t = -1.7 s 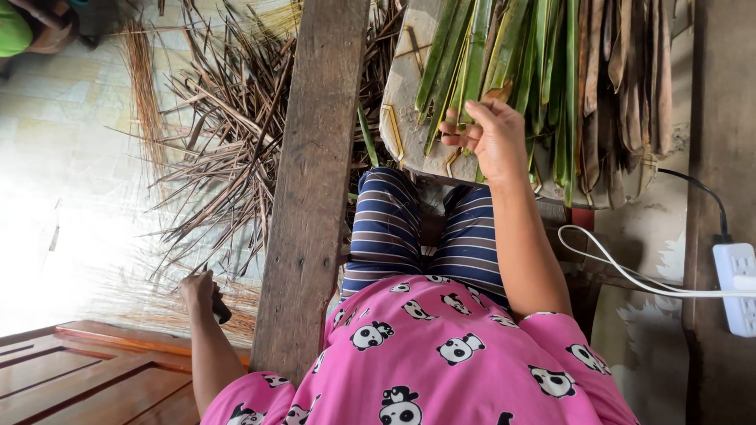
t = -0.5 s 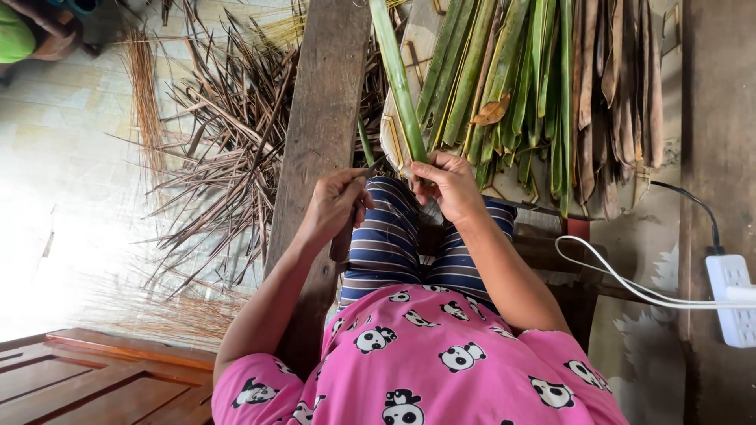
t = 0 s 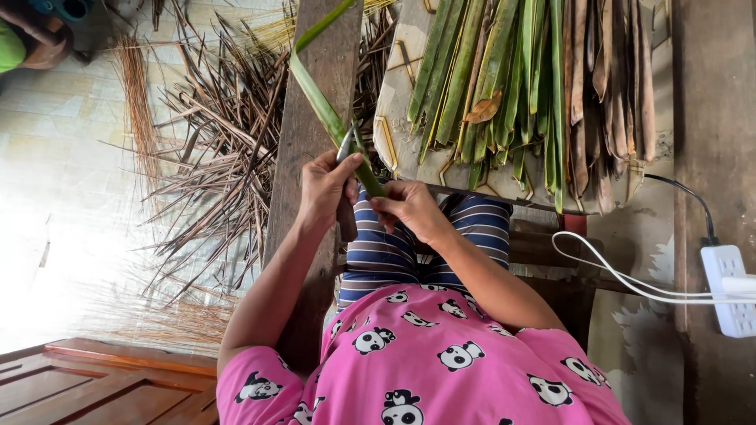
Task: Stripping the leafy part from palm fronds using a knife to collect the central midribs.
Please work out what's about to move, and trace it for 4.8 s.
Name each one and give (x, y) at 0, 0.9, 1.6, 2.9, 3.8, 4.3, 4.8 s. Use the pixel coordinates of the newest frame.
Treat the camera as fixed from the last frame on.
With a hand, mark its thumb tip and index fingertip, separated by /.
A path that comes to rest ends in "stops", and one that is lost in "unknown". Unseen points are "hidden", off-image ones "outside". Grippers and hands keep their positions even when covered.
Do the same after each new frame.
small knife with dark handle: (345, 183) (264, 158) (264, 158) (370, 184) (369, 189) stops
palm leaflet with yellow midrib: hidden hidden (474, 66) (420, 58) (379, 63) (334, 63) (351, 69)
left hand: (358, 156)/(357, 159) (253, 129)/(264, 132) (254, 130)/(266, 133) (376, 164)/(390, 155) stops
right hand: (367, 202)/(374, 204) (429, 149)/(431, 134) (460, 139)/(480, 112) (432, 151)/(430, 163) (418, 155)/(419, 171) (420, 152)/(420, 149) (412, 155)/(415, 153)

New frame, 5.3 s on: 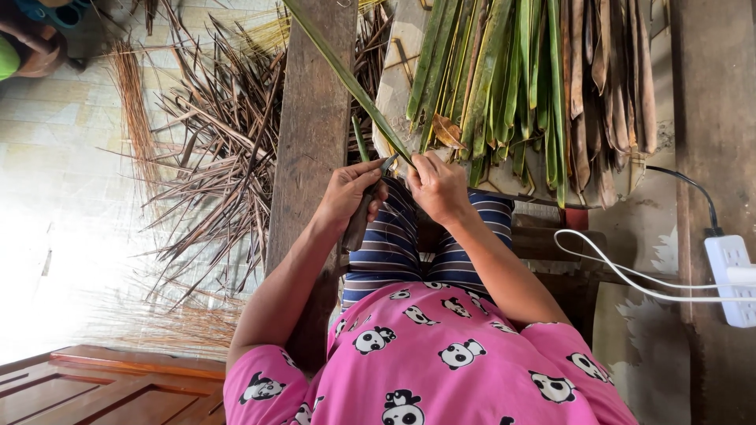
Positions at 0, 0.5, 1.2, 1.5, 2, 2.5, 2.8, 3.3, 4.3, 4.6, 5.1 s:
small knife with dark handle: (365, 201) (362, 198) (263, 145) (207, 121) (147, 133) (219, 166) (274, 191) (305, 185) (264, 184) (261, 185) (283, 183)
palm leaflet with yellow midrib: (347, 78) (303, 87) (283, 121) (283, 141) (297, 182) (330, 111) (321, 111) (304, 137) (267, 120) (255, 130) (276, 130)
green leaf blade strip: hidden hidden hidden hidden hidden (260, 101) (283, 103) (279, 126) (250, 126) (220, 137) (220, 137)
left hand: (379, 171)/(387, 162) (372, 168)/(380, 166) (262, 114)/(265, 109) (201, 91)/(197, 87) (131, 111)/(138, 101) (216, 159)/(213, 168) (289, 159)/(285, 168) (324, 164)/(320, 169) (272, 156)/(267, 164) (271, 152)/(275, 154) (296, 151)/(294, 154)
right hand: (410, 163)/(413, 163) (385, 179)/(394, 182) (392, 217)/(402, 225) (410, 238)/(418, 246) (444, 259)/(450, 274) (416, 189)/(416, 204) (363, 181)/(360, 189) (340, 209)/(348, 216) (331, 102)/(343, 124) (289, 95)/(327, 37) (305, 179)/(308, 188)

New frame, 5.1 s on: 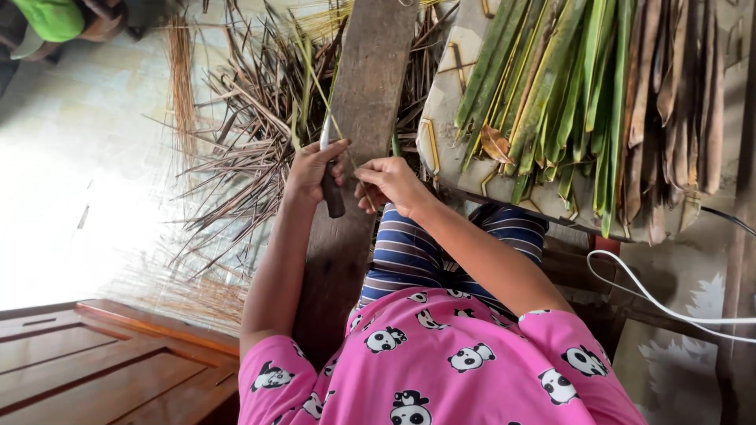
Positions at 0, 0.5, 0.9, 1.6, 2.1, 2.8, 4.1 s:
small knife with dark handle: (328, 171) (357, 171) (353, 176) (353, 173) (351, 178) stops
palm leaflet with yellow midrib: (332, 118) (356, 86) (349, 84) (362, 91) (342, 96) (343, 120) (354, 111)
left hand: (346, 141)/(343, 144) (362, 144)/(369, 139) (362, 149)/(372, 134) (359, 148)/(371, 131) (360, 152)/(370, 135) (365, 154)/(374, 141) (362, 155)/(369, 138)
right hand: (354, 170)/(354, 179) (392, 149)/(388, 156) (398, 143)/(393, 145) (413, 139)/(409, 142) (406, 145)/(405, 147) (400, 157)/(400, 156) (383, 162)/(386, 161)

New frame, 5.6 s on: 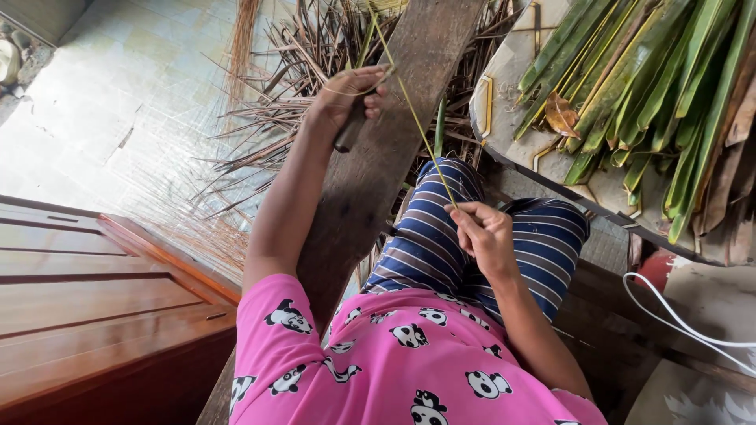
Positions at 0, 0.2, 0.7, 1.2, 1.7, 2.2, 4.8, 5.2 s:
small knife with dark handle: (359, 111) (337, 89) (298, 52) (385, 122) (423, 170) (417, 170) hidden (405, 160)
palm leaflet with yellow midrib: (411, 109) (408, 130) (436, 155) (498, 142) (470, 100) (444, 102) (474, 124) (446, 104)
left hand: (378, 79)/(393, 69) (353, 52)/(365, 39) (297, 18)/(294, 26) (403, 83)/(404, 87) (446, 150)/(463, 139) (439, 150)/(455, 137) (377, 44)/(386, 39) (429, 140)/(446, 130)
right hand: (453, 212)/(445, 210) (469, 246)/(460, 242) (522, 287)/(511, 284) (508, 230)/(505, 235) (472, 148)/(470, 148) (460, 148)/(461, 144) (498, 219)/(499, 214) (460, 173)/(459, 169)

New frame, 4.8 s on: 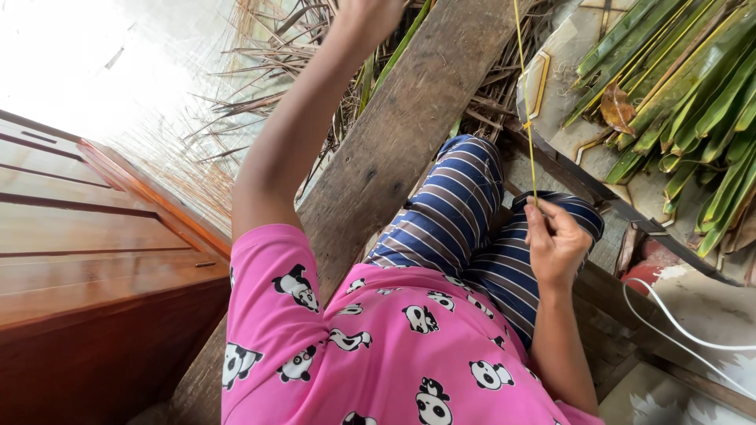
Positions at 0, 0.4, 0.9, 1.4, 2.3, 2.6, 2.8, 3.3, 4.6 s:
small knife with dark handle: hidden (447, 127) (439, 134) (385, 86) (300, 7) (292, 13) (415, 113) (451, 139) outside
palm leaflet with yellow midrib: (526, 100) (503, 73) (478, 59) (441, 83) (452, 121) (504, 113) (514, 86) (491, 69) (506, 126)
left hand: outside (481, 109)/(497, 102) (471, 115)/(484, 110) (413, 53)/(426, 40) outside outside (452, 82)/(452, 78) (481, 112)/(492, 104) outside
right hand: (529, 204)/(530, 200) (502, 150)/(500, 146) (486, 129)/(486, 125) (467, 181)/(468, 169) (523, 246)/(526, 236) (530, 230)/(536, 223) (517, 170)/(523, 163) (503, 153)/(506, 141) (544, 268)/(549, 261)

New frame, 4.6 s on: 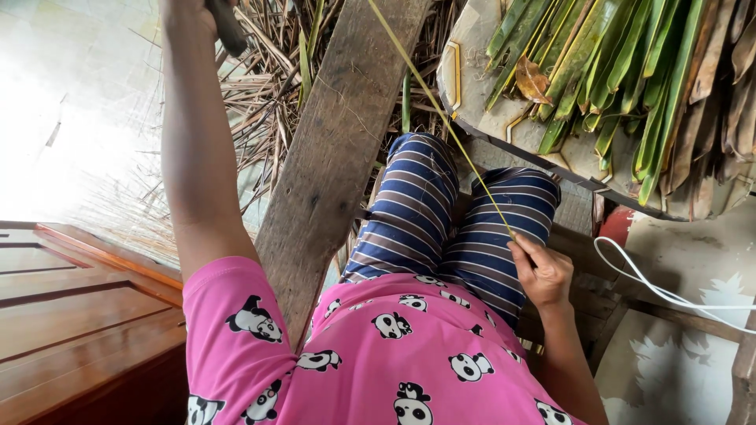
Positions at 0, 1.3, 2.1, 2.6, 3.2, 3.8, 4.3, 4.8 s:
small knife with dark handle: (227, 26) (377, 144) (252, 51) (297, 79) (355, 116) (363, 141) (325, 108) (298, 98)
palm leaflet with yellow midrib: (439, 112) (407, 60) (390, 100) (461, 120) (503, 62) (538, 45) (538, 67) (503, 129)
left hand: outside (404, 106)/(411, 100) (264, 1)/(253, 4) unknown
right hand: (510, 240)/(512, 232) (431, 139)/(429, 137) (497, 226)/(491, 219) (550, 263)/(540, 254) (477, 146)/(474, 138) (435, 91)/(439, 100) (482, 72)/(487, 56) (428, 90)/(426, 90)

